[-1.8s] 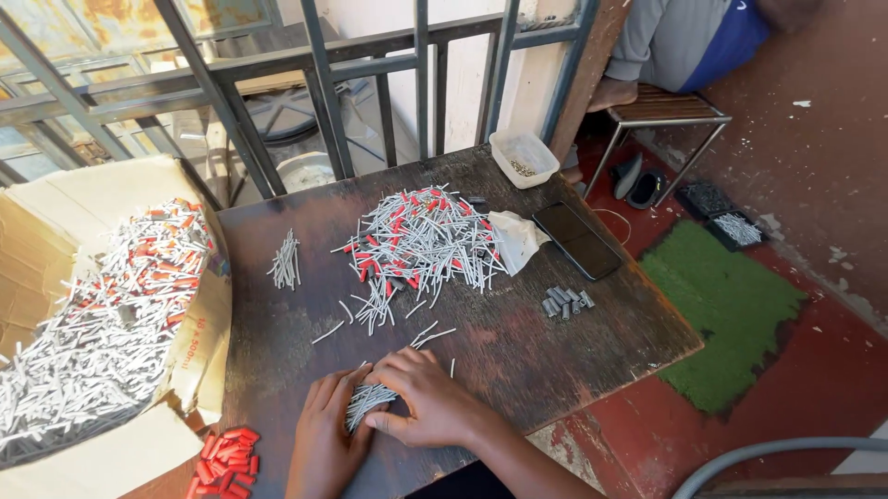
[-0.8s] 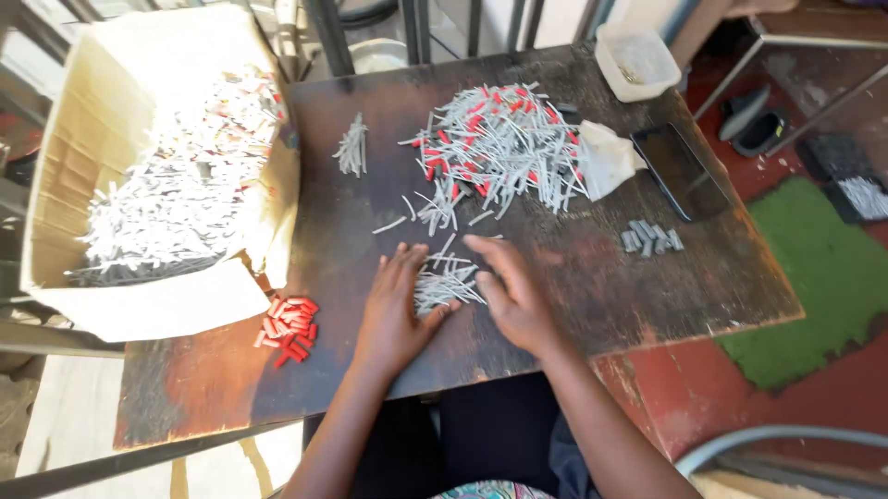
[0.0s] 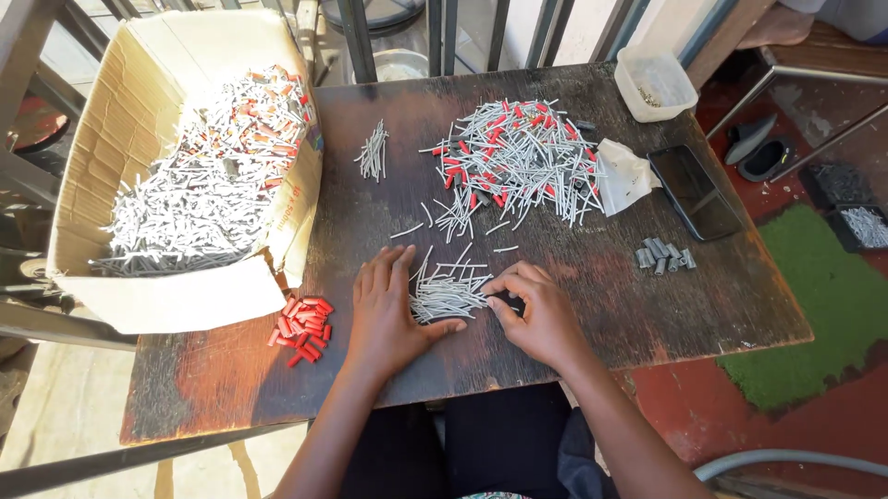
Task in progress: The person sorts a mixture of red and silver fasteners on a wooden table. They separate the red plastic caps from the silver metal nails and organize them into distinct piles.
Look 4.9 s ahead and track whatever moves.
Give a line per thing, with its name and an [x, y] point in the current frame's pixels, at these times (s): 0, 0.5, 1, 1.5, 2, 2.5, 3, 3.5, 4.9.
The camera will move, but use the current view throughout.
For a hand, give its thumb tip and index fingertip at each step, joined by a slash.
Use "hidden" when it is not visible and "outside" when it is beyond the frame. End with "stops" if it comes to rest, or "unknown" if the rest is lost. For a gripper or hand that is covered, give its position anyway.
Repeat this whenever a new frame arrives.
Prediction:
small loose cluster of silver-grey nails: [455, 218] [455, 218] [455, 218] [455, 218] [455, 218] [455, 218] [455, 218] [455, 218] [432, 238]
left hand: [464, 331]/[414, 249] [477, 316]/[466, 266] [448, 342]/[412, 265] [418, 331]/[404, 275] [420, 329]/[396, 303] [392, 325]/[392, 318] [458, 357]/[407, 259] [462, 325]/[438, 262] [466, 322]/[425, 260]
right hand: [492, 302]/[489, 296] [511, 259]/[500, 235] [486, 299]/[482, 259] [478, 309]/[461, 275] [452, 333]/[461, 276] [452, 325]/[450, 281] [453, 325]/[446, 286] [462, 315]/[450, 274] [448, 243]/[445, 235]

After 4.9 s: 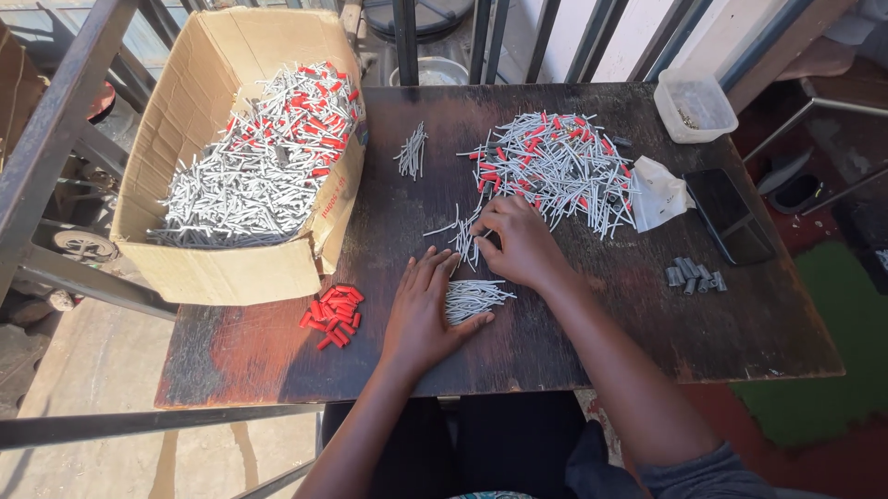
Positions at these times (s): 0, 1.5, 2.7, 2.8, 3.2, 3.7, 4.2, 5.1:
bundle of silver-grey nails: [472, 298] [474, 293] [442, 295] [453, 294] [456, 293] [433, 299] [463, 269] [429, 145]
small loose cluster of silver-grey nails: [465, 237] [464, 234] [440, 253] hidden hidden hidden hidden hidden
left hand: [494, 321]/[459, 256] [493, 316]/[459, 254] [487, 314]/[433, 242] [486, 316]/[441, 255] [483, 311]/[461, 272] [477, 340]/[419, 259] [480, 285]/[472, 246] [450, 147]/[415, 118]
right hand: [480, 243]/[477, 235] [515, 237]/[511, 226] [449, 263]/[445, 265] [425, 241]/[418, 240] [344, 178]/[325, 152] [440, 271]/[419, 263] [530, 235]/[521, 230] [576, 315]/[570, 300]

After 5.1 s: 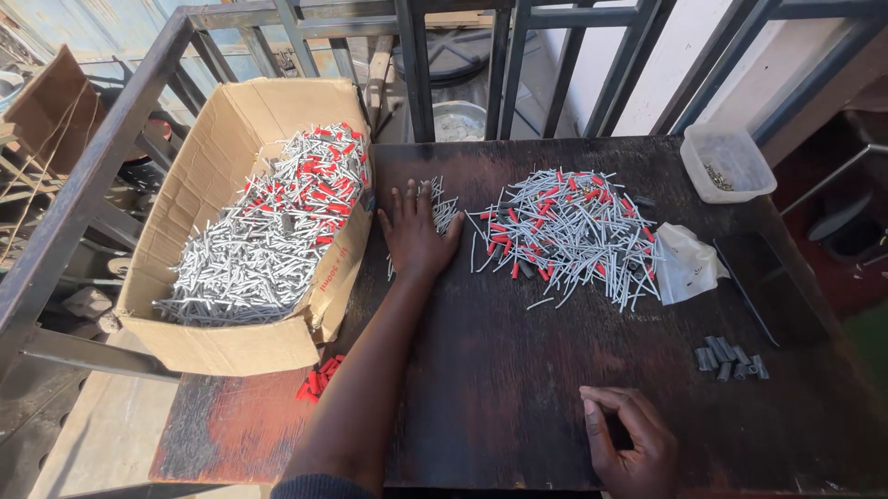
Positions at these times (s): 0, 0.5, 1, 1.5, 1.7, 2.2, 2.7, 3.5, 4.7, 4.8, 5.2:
bundle of silver-grey nails: [438, 213] [419, 186] [415, 196] [420, 186] [407, 207] stops
red plastic cap: hidden hidden hidden hidden hidden [484, 252] [484, 252] [462, 259] [462, 257] [462, 257] [464, 273]
left hand: [461, 213]/[426, 183] [441, 190]/[401, 166] [450, 211]/[382, 193] [437, 193]/[428, 172] [475, 207]/[474, 184] [459, 243]/[461, 224] [461, 232]/[453, 233] [451, 235]/[451, 230] [426, 248]/[432, 252] [433, 239]/[428, 224] [470, 229]/[480, 233]

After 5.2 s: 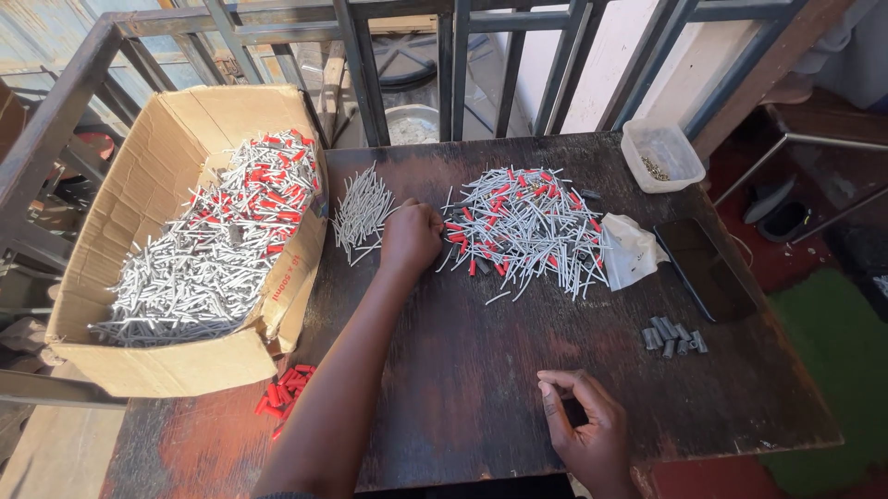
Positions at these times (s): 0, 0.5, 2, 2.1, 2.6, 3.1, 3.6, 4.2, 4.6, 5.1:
red plastic cap: [423, 271] [426, 293] [396, 295] [407, 268] [412, 266] [417, 265] hidden hidden hidden hidden
few red plastic caps: hidden hidden hidden hidden [521, 282] [515, 274] [522, 273] [543, 258] [497, 278] [510, 276]
left hand: [427, 227]/[438, 232] [424, 295]/[420, 297] [397, 281]/[401, 275] [430, 266]/[426, 255] [455, 259]/[452, 255] [444, 249]/[440, 250] [431, 249]/[423, 248] [465, 278]/[463, 270] [465, 282]/[462, 277] [443, 275]/[449, 267]
right hand: [546, 392]/[538, 377] [548, 393]/[540, 382] [495, 270]/[495, 257] [483, 292]/[485, 282] [517, 263]/[519, 260] [496, 270]/[495, 248] [510, 247]/[514, 242] [556, 242]/[545, 236] [498, 263]/[493, 254] [466, 286]/[462, 274]

